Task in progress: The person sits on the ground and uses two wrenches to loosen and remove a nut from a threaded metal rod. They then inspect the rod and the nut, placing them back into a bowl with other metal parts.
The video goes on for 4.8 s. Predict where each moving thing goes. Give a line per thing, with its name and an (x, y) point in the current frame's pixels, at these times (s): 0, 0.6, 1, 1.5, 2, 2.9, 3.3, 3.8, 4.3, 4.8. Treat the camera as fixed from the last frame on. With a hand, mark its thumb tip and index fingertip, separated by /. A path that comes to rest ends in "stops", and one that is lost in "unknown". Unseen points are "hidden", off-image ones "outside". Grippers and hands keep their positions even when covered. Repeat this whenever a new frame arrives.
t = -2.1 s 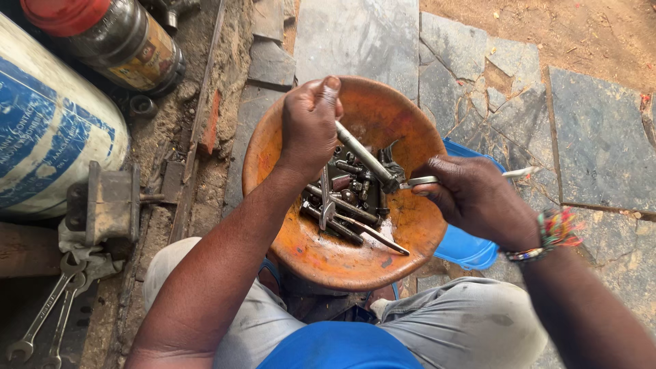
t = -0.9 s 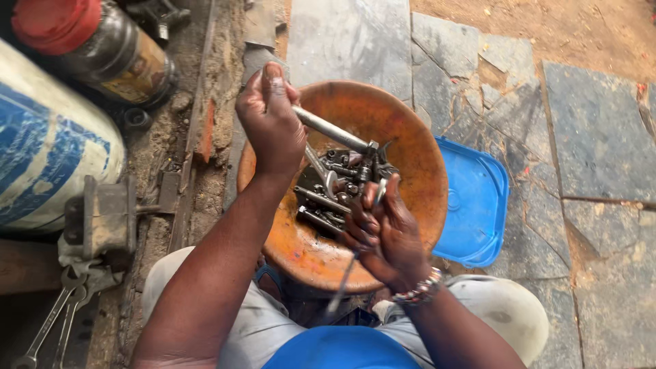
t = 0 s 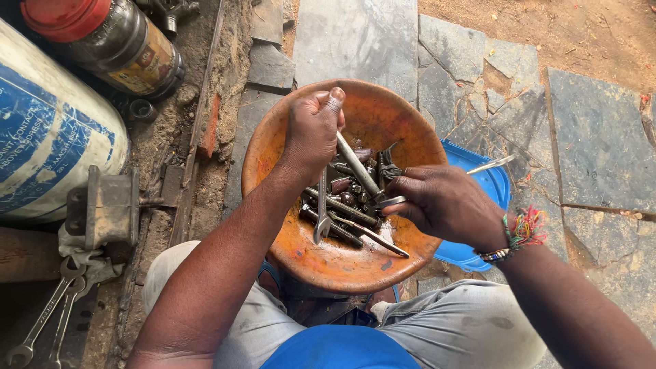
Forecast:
thick threaded metal rod with nut: (356, 164) (352, 178) (351, 172) (356, 159) (354, 141) (370, 170) (368, 172) (369, 178) stops
slim open-ended steel wrench: (323, 195) (313, 198) (323, 206) (326, 207) (323, 179) (319, 200) (318, 200) (319, 204) stops
large open-ended steel wrench: (446, 180) (428, 208) (403, 218) (369, 232) (373, 229) (393, 228) (389, 228) stops
left hand: (336, 94)/(337, 122) (350, 104)/(346, 136) (340, 93)/(345, 128) (335, 80)/(341, 109) (305, 80)/(324, 104) (332, 135)/(347, 138) (330, 135)/(345, 138) (334, 142)/(344, 149) (336, 144)/(342, 156) (337, 146)/(342, 157)
right hand: (386, 214)/(394, 198) (371, 226)/(387, 220) (382, 218)/(377, 226) (410, 190)/(371, 217) (411, 163)/(374, 190) (424, 173)/(391, 196) (418, 175)/(389, 197) (414, 184)/(394, 202) (416, 186)/(397, 206) (416, 181)/(395, 200)

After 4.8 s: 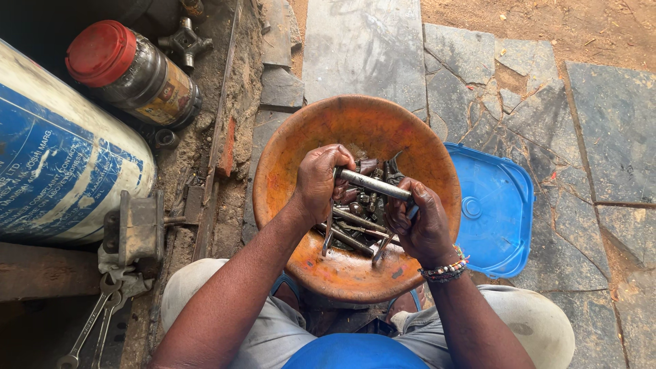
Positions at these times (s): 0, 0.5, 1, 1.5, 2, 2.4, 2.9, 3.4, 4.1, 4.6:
thick threaded metal rod with nut: (374, 184) (379, 185) (368, 175) (370, 176) (395, 187) (406, 175) (369, 144) (360, 144) (377, 172) (364, 197)
slim open-ended steel wrench: (330, 213) (334, 217) (328, 209) (330, 212) (331, 209) (332, 206) (333, 202) (334, 202) (341, 225) (329, 233)
large open-ended steel wrench: (396, 231) (386, 220) (391, 218) (394, 221) (426, 209) (422, 203) (408, 214) (412, 236) (432, 183) (398, 223)
left hand: (344, 156)/(349, 166) (351, 160)/(355, 168) (336, 148)/(342, 159) (337, 149)/(341, 159) (378, 156)/(363, 181) (386, 150)/(371, 172) (343, 114)/(335, 139) (331, 115)/(326, 144) (350, 138)/(342, 152) (355, 148)/(347, 168)
right hand: (420, 184)/(402, 203) (437, 190)/(394, 181) (415, 199)/(390, 177) (418, 199)/(388, 178) (426, 203)/(434, 166) (454, 174)/(431, 172) (444, 132)/(396, 163) (440, 160)/(402, 186) (430, 170)/(423, 185) (392, 216)/(386, 230)

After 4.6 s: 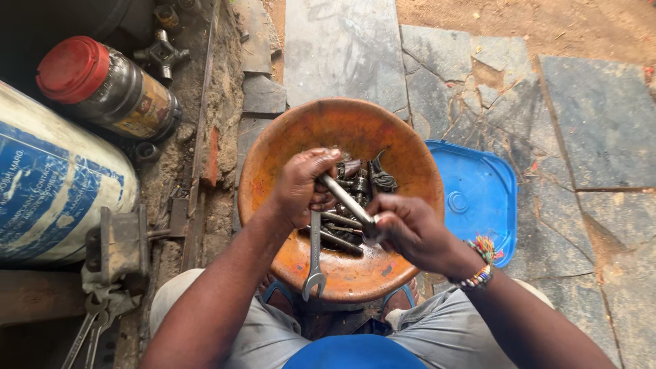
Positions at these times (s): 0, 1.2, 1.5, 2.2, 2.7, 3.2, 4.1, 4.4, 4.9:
thick threaded metal rod with nut: (346, 200) (353, 190) (354, 192) (343, 173) (340, 177) (349, 190) (365, 194) (363, 177) (346, 179)
slim open-ended steel wrench: (315, 238) (319, 220) (318, 225) (328, 199) (325, 211) (323, 222) (316, 230) (333, 213) (325, 212)
large open-ended steel wrench: (381, 222) (405, 198) (407, 208) (373, 256) (403, 201) (415, 206) (421, 206) (388, 233) (383, 241)
left hand: (334, 152)/(328, 173) (341, 153)/(342, 171) (341, 152)/(343, 165) (313, 124)/(316, 135) (315, 131)/(321, 145) (333, 136)/(338, 156) (343, 160)/(352, 178) (326, 142)/(342, 152) (313, 141)/(326, 150)
right hand: (374, 217)/(370, 230) (375, 205)/(384, 213) (383, 212)/(389, 222) (395, 185)/(361, 215) (380, 193)/(377, 205) (366, 211)/(374, 214) (400, 210)/(403, 223) (414, 184)/(389, 213) (398, 187)/(372, 216)

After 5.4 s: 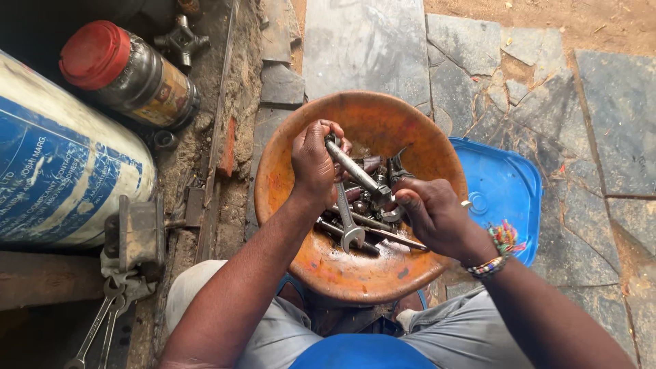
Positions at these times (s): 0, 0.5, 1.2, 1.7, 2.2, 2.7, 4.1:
thick threaded metal rod with nut: (354, 169) (358, 168) (365, 169) (360, 162) (392, 164) (388, 171) (387, 172)
slim open-ended steel wrench: (342, 200) (343, 197) (348, 193) (343, 190) (343, 165) (340, 172) (343, 177)
large open-ended steel wrench: (420, 199) (434, 188) (406, 204) (407, 191) (427, 179) (425, 188) (415, 208)
left hand: (323, 124)/(336, 131) (329, 125)/(341, 133) (337, 113)/(356, 124) (325, 115)/(345, 120) (341, 133)/(362, 125) (338, 133)/(359, 149) (348, 142)/(356, 156)
right hand: (401, 190)/(395, 208) (389, 189)/(399, 194) (417, 193)/(384, 211) (396, 184)/(385, 198) (422, 183)/(414, 192) (423, 186)/(413, 191) (423, 183)/(408, 192)

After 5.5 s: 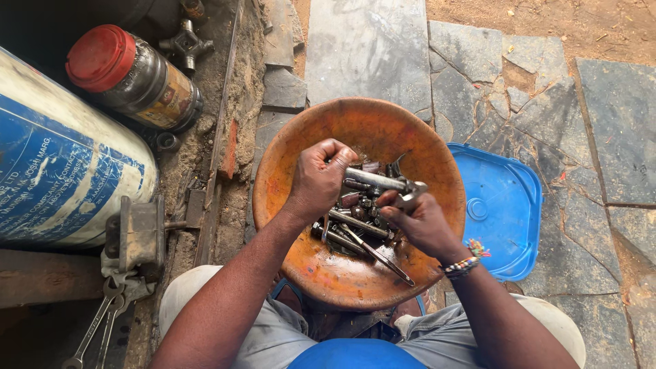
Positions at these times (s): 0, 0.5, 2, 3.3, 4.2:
thick threaded metal rod with nut: (373, 179) (364, 170) (376, 166) (366, 166) (372, 171)
slim open-ended steel wrench: (326, 220) (325, 218) (325, 223) (334, 218) (341, 221)
large open-ended steel wrench: (403, 205) (433, 205) (461, 171) (418, 121) (403, 124)
left hand: (351, 149)/(355, 160) (337, 143)/(344, 153) (351, 143)/(355, 155) (342, 140)/(343, 157) (354, 154)/(345, 165)
right hand: (384, 211)/(383, 210) (433, 187)/(452, 144) (439, 144)/(433, 153) (454, 73)/(427, 82) (423, 67)/(401, 84)

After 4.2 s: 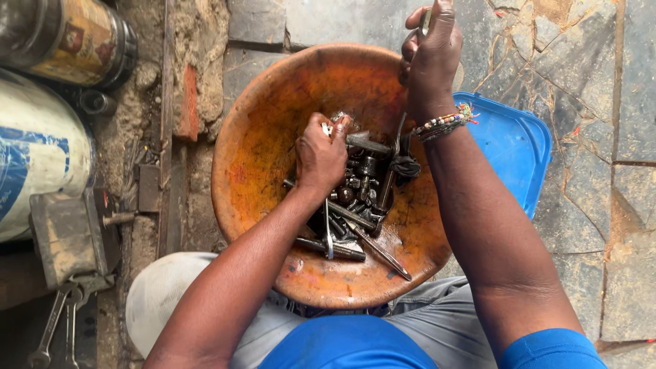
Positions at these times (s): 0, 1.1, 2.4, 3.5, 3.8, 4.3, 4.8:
thick threaded metal rod with nut: (366, 145) (358, 128) (360, 131) (351, 131) (356, 135) stops
large open-ended steel wrench: (410, 87) (421, 117) (431, 133) (411, 82) (439, 148) (420, 187) (415, 168)
left hand: (344, 122)/(333, 136) (341, 121)/(321, 113) (336, 120)/(330, 130) (322, 122)/(319, 124) (328, 120)/(324, 131) (326, 122)/(323, 130) (326, 125)/(327, 128)
right hand: (447, 6)/(413, 29) (461, 111)/(431, 96) (469, 103)/(448, 125) (423, 26)/(415, 45) (477, 141)/(467, 139) (439, 202)/(433, 196) (445, 172)/(428, 178)

